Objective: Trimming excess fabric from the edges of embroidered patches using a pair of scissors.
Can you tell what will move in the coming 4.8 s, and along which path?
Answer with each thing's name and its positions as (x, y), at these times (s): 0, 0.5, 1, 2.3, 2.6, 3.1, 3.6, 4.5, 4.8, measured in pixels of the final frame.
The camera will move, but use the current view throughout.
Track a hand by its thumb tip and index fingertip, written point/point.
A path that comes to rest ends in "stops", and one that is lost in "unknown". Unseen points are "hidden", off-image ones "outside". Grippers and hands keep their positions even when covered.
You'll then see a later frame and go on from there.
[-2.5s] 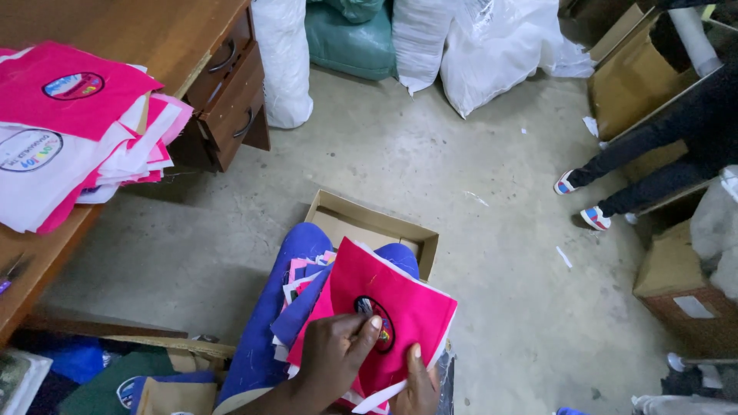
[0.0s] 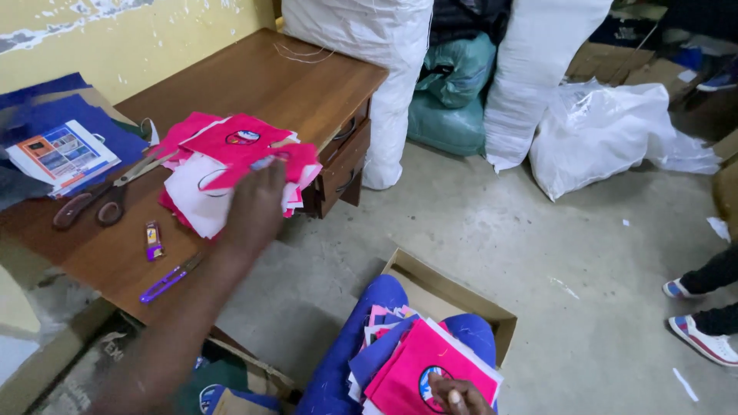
pink fabric piece with round embroidered patch: (268, 165) (281, 159) stops
pink fabric piece with round embroidered patch: hidden (442, 379) (442, 406) outside outside outside outside outside outside
purple thread snips: (170, 279) (170, 279) (256, 330) (434, 412) (410, 384) (433, 407) (417, 379) (437, 393) outside
left hand: (241, 246)/(240, 232) (271, 292)/(268, 266) (284, 338)/(289, 326) outside/(453, 404) (433, 395)/(436, 390) (433, 410)/(452, 403) (407, 393)/(423, 349) (428, 409)/(441, 378) outside/(441, 410)

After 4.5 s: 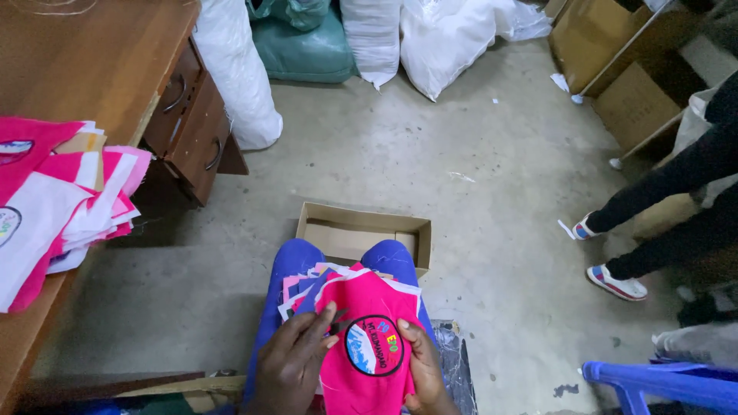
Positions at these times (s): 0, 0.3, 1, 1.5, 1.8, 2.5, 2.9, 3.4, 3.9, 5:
pink fabric piece with round embroidered patch: (371, 345) (368, 341) (360, 349) (357, 349) (361, 347) (358, 349) (359, 347) (362, 346) (361, 346) (360, 355)
purple thread snips: (331, 326) (336, 347) (355, 353) (349, 353) (358, 357) (361, 357) (356, 354) (355, 356) (357, 362) (363, 362)
left hand: (331, 342)/(331, 310) (340, 362)/(337, 341) (347, 370)/(348, 343) (349, 359)/(357, 344) (350, 373)/(355, 349) (352, 374)/(359, 348) (347, 371)/(354, 344) (349, 373)/(352, 349) (349, 379)/(354, 351) (353, 369)/(360, 357)
right hand: (404, 328)/(387, 323) (400, 323)/(387, 304) (384, 331)/(376, 323) (384, 330)/(376, 326) (388, 328)/(380, 327) (385, 332)/(379, 339) (383, 333)/(378, 335) (389, 329)/(382, 329) (387, 331)/(382, 338) (384, 339)/(383, 352)

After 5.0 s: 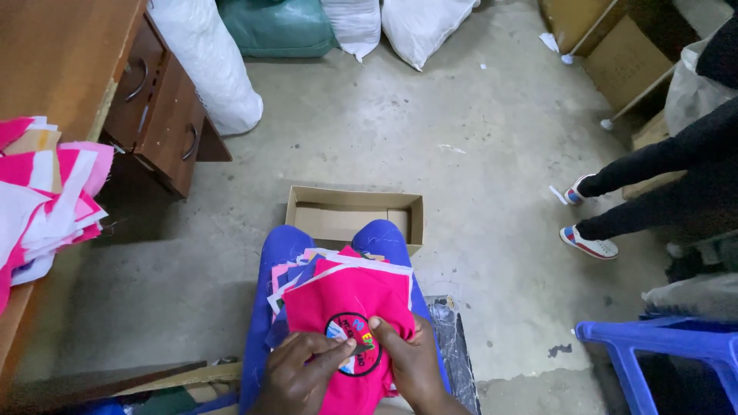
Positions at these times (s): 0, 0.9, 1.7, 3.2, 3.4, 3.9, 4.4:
purple thread snips: (352, 352) (350, 356) (351, 353) (345, 352) (348, 348) (350, 362) (328, 362)
left hand: (344, 356)/(351, 344) (342, 370)/(345, 346) (343, 360)/(348, 346) (343, 360)/(341, 346) (342, 358)/(345, 342) (344, 375)/(348, 353) (355, 385)/(341, 331)

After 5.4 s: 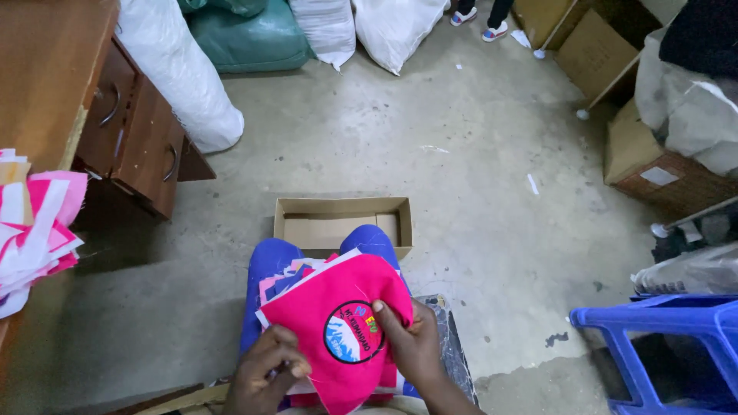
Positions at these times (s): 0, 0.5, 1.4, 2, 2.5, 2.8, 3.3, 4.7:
pink fabric piece with round embroidered patch: (351, 331) (354, 345) (365, 330) (367, 332) (369, 337) stops
purple thread snips: (277, 369) (269, 345) (310, 347) (319, 346) (322, 341) (325, 348) (329, 350) (319, 349)
left hand: (309, 369)/(310, 373) (288, 342)/(296, 353) (314, 360)/(310, 324) (315, 363)/(316, 331) (316, 358)/(317, 327) (322, 365)/(319, 331) (323, 366)/(322, 332) (308, 361)/(311, 329)
right hand: (378, 306)/(385, 327) (368, 340)/(358, 317) (384, 323)/(366, 311) (389, 325)/(371, 307) (390, 329)/(373, 312) (391, 338)/(377, 322) (394, 337)/(381, 321) (386, 337)/(378, 307)

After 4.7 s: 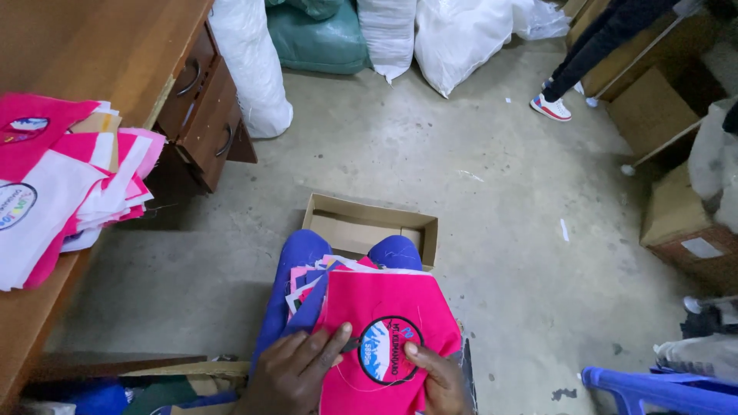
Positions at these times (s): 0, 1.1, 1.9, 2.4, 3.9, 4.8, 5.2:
pink fabric piece with round embroidered patch: (389, 348) (393, 338) (393, 333) (395, 339) (391, 343) (389, 340) (392, 333)
purple thread snips: (348, 346) (357, 368) (367, 367) (337, 341) (351, 344) (359, 359) (358, 360)
left hand: (335, 355)/(345, 325) (350, 380)/(353, 349) (352, 372)/(362, 353) (334, 359)/(333, 329) (344, 360)/(345, 332) (354, 367)/(357, 340) (351, 371)/(356, 342)
right hand: (409, 348)/(402, 318) (414, 339)/(411, 315) (412, 334)/(403, 318) (419, 339)/(409, 319) (418, 344)/(403, 324) (412, 343)/(404, 319) (419, 334)/(403, 317)

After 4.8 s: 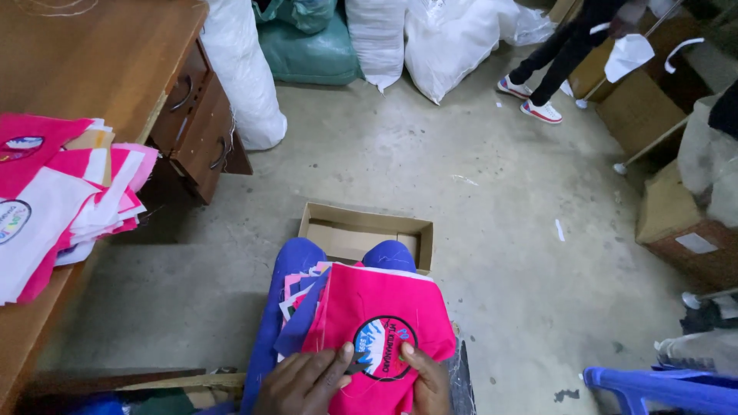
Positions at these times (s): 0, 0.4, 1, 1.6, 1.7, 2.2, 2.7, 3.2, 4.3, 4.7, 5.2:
pink fabric piece with round embroidered patch: (383, 346) (385, 338) (379, 347) (371, 349) (367, 338) (368, 341) (369, 341) (369, 341) (374, 341) (376, 345) (375, 348)
purple thread snips: (352, 365) (351, 367) (342, 354) (341, 349) (332, 341) (364, 351) (367, 344) (372, 345) (360, 347) (364, 347) (368, 349)
left hand: (347, 374)/(349, 347) (345, 379)/(348, 348) (336, 367)/(334, 339) (331, 357)/(333, 339) (330, 359)/(327, 333) (360, 361)/(356, 338) (365, 361)/(358, 334) (367, 355)/(364, 335) (359, 358)/(353, 332) (362, 363)/(354, 336) (369, 361)/(359, 337)
right hand: (406, 347)/(397, 324) (412, 339)/(396, 322) (401, 349)/(398, 325) (392, 347)/(393, 317) (405, 339)/(394, 319) (404, 331)/(390, 313) (399, 335)/(390, 314) (400, 338)/(397, 314) (406, 336)/(395, 319) (408, 342)/(405, 323) (408, 345)/(405, 321)

